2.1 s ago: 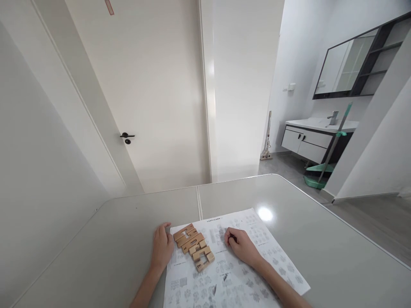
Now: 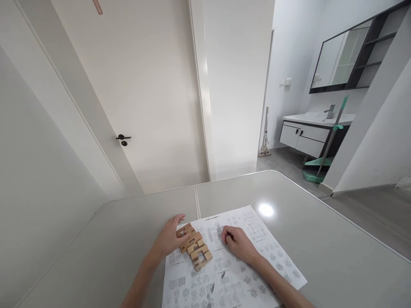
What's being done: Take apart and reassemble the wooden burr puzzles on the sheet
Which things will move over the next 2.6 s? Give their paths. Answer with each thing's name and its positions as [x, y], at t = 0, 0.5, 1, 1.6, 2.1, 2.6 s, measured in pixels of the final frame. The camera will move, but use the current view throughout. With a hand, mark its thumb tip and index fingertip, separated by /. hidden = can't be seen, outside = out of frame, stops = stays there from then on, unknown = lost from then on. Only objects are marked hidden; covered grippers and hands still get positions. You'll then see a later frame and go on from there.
wooden burr puzzle pieces: [188, 236] [190, 233] [193, 232] [198, 229] [197, 228] [203, 220]
left hand: [190, 235]/[186, 218] [189, 242]/[190, 220] [192, 239]/[192, 218] [197, 234]/[197, 225] [196, 235]/[194, 229] [209, 218]/[202, 221]

